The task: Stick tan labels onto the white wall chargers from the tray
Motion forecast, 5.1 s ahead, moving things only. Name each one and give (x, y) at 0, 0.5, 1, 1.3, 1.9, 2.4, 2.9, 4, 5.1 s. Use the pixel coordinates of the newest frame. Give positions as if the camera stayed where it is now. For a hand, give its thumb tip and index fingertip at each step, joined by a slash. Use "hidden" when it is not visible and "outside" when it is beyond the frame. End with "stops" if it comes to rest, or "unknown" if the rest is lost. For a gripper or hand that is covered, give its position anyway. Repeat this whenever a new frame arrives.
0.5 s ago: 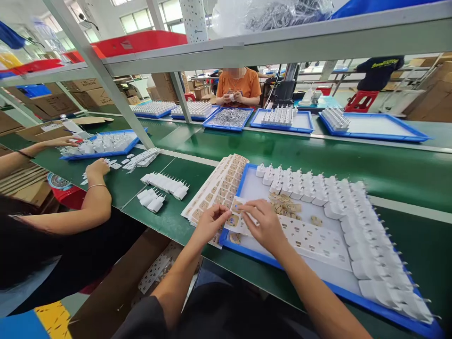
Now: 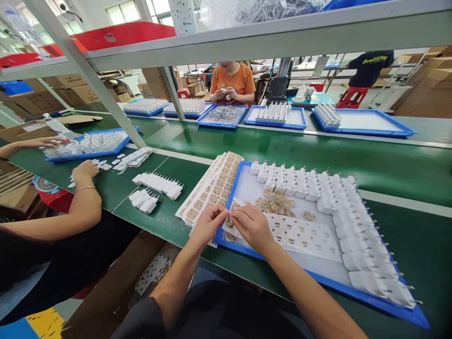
white wall charger: (262, 175) (262, 175) (262, 175) (262, 175) (269, 180) (273, 184) (271, 184) (262, 188) (259, 192)
tan label: (230, 221) (229, 222) (231, 221) (236, 207) (228, 225) (230, 224) (232, 221) (269, 207) (265, 196)
left hand: (231, 209)/(227, 217) (229, 213)/(228, 220) (229, 211)/(226, 220) (222, 209)/(220, 217) (261, 188)/(272, 177) (270, 191)/(272, 180) (272, 192)/(272, 181) (266, 201)/(266, 187) (264, 201)/(268, 188)
right hand: (233, 216)/(229, 218) (233, 216)/(228, 216) (235, 215)/(232, 217) (242, 209)/(239, 210) (234, 220)/(233, 218) (237, 218)/(234, 219) (238, 216)/(236, 218) (274, 197)/(275, 198) (272, 193)/(273, 192)

